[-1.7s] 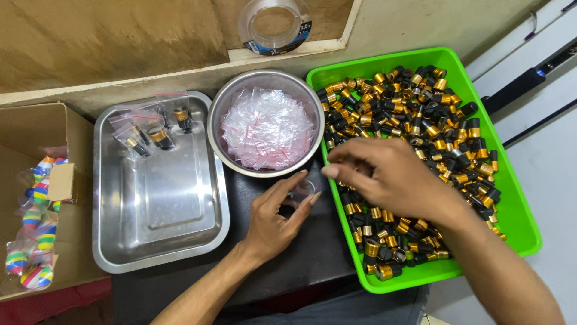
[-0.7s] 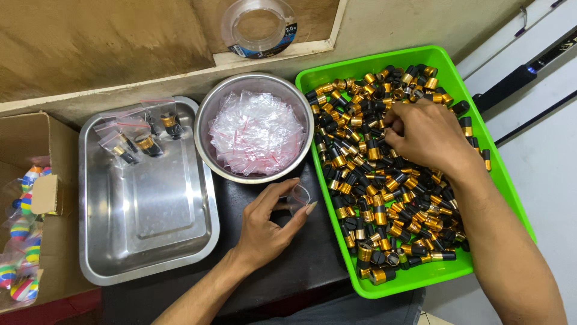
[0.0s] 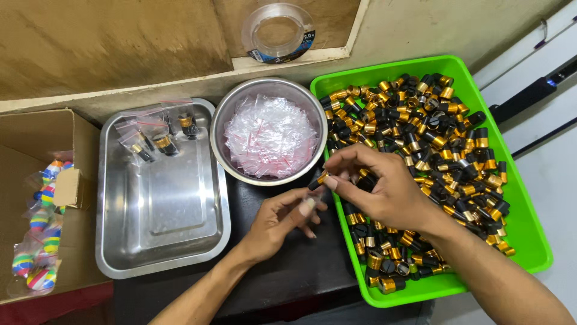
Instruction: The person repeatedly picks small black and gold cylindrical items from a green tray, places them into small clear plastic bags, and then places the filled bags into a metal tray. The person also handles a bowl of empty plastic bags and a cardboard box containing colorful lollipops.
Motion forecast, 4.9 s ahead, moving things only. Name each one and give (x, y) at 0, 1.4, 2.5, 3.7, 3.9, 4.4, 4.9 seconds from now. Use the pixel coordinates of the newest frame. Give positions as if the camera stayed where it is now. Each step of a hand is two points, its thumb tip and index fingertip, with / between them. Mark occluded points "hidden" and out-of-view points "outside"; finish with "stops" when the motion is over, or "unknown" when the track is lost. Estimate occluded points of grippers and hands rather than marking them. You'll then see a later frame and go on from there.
small clear zip bag: (312, 196) (307, 201) (306, 203) (306, 205) (306, 207) (307, 202) (304, 195)
black and gold cylindrical cap: (318, 180) (310, 202) (308, 206) (308, 207) (309, 208) (306, 203) (305, 201)
left hand: (310, 205)/(323, 191) (308, 199)/(309, 186) (303, 194)/(305, 191) (300, 196)/(303, 194) (300, 196)/(304, 195) (298, 195)/(299, 191) (315, 209)/(307, 183)
right hand: (329, 182)/(325, 163) (318, 192)/(309, 184) (319, 195)/(310, 185) (312, 196)/(312, 197) (313, 194)/(314, 198) (317, 190)/(316, 194) (320, 185)/(320, 190)

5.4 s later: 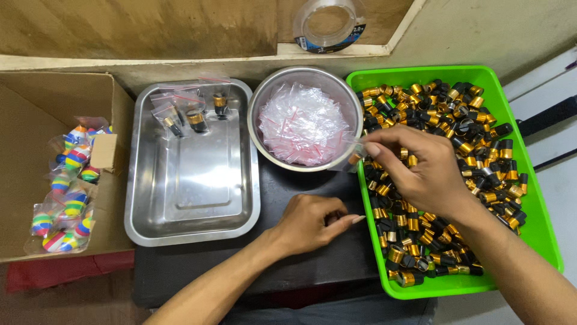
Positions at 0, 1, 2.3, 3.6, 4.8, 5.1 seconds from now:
small clear zip bag: (350, 156) (218, 104) stops
black and gold cylindrical cap: (352, 161) (220, 113) stops
small clear zip bag: hidden hidden hidden (321, 176) (335, 197) (342, 196)
left hand: (357, 218)/(346, 218) (356, 231)/(333, 234) (356, 225)/(346, 222) (339, 189)/(317, 153) (350, 204)/(347, 181) (353, 204)/(346, 178)
right hand: (369, 143)/(359, 139) (226, 102)/(223, 99) (299, 139)/(292, 118) (326, 184)/(326, 177) (344, 195)/(341, 199) (385, 150)/(381, 151)

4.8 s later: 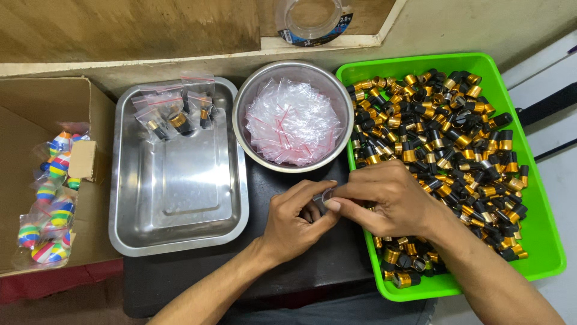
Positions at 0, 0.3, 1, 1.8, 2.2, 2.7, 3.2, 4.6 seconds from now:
small clear zip bag: (323, 200) (330, 199) (335, 200) (338, 202) (335, 197) (329, 192) (325, 190) (330, 187)
black and gold cylindrical cap: hidden hidden hidden (428, 118) (395, 126) (342, 181) (326, 190) hidden
left hand: (339, 207)/(336, 182) (342, 207)/(334, 180) (348, 214)/(341, 186) (349, 215)/(342, 187) (347, 211)/(339, 182) (342, 206)/(336, 175) (336, 202)/(328, 174) (323, 181)/(326, 178)
right hand: (331, 199)/(328, 204) (373, 150)/(370, 150) (411, 135)/(417, 113) (426, 122)/(422, 116) (396, 134)/(392, 115) (345, 187)/(344, 170) (334, 196)/(334, 188) (342, 180)/(336, 177)

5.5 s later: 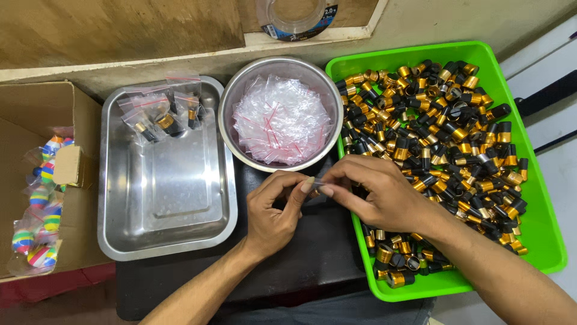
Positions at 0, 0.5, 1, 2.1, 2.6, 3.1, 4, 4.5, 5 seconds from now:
small clear zip bag: (316, 188) (319, 196) (316, 197) (320, 186) (315, 176) (187, 148) (200, 115) stops
black and gold cylindrical cap: hidden (318, 198) (316, 199) (323, 188) (319, 176) (192, 151) (202, 121) stops
left hand: (308, 182)/(312, 181) (311, 184)/(320, 182) (308, 182)/(314, 182) (326, 195)/(326, 183) (337, 211)/(330, 203) (333, 212)/(333, 211) (330, 215)/(336, 206) stops
right hand: (323, 186)/(320, 185) (322, 186)/(319, 187) (325, 185)/(322, 184) (329, 176)/(326, 175) (329, 164)/(326, 162) (194, 134)/(192, 133) (208, 98)/(206, 96) (211, 97)/(208, 88) (214, 93)/(209, 91)

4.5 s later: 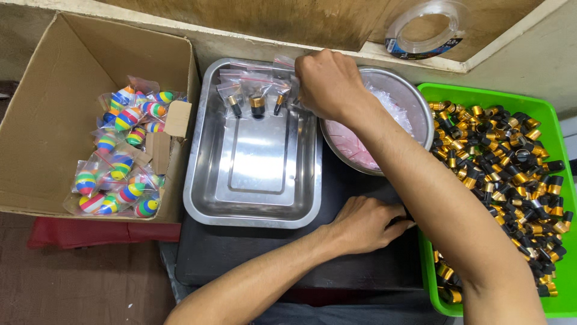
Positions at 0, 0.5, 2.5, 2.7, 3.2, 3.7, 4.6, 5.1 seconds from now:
small clear zip bag: hidden hidden hidden hidden hidden (437, 136) (411, 199) (421, 193)
left hand: (409, 225)/(404, 221) (408, 225)/(407, 218) (410, 223)/(404, 221) (402, 225)/(395, 218) (415, 220)/(408, 218) (409, 201)/(400, 182) (415, 203)/(409, 192) (410, 192)/(413, 185)

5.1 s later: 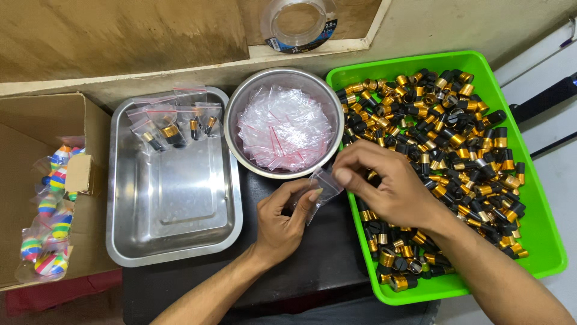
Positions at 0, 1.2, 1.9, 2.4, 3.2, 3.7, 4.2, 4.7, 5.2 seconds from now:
small clear zip bag: (320, 190) (317, 207) (319, 197) (324, 197) (320, 191) (322, 200) (322, 189) (321, 194) (323, 188)
black and gold cylindrical cap: hidden hidden hidden (405, 151) (335, 178) (322, 203) (323, 201) (325, 198) (330, 195)
left hand: (313, 190)/(317, 181) (337, 212)/(324, 179) (332, 203)/(321, 178) (337, 209)/(327, 179) (325, 201)/(330, 184) (315, 193)/(338, 192) (330, 204)/(345, 195) (337, 203)/(339, 188) (333, 199)/(337, 191)
right hand: (337, 170)/(329, 167) (331, 219)/(313, 197) (399, 143)/(392, 128) (399, 164)/(407, 146) (344, 182)/(331, 170) (340, 191)/(323, 168) (339, 191)/(334, 188) (336, 183)/(332, 185) (340, 183)/(329, 163)

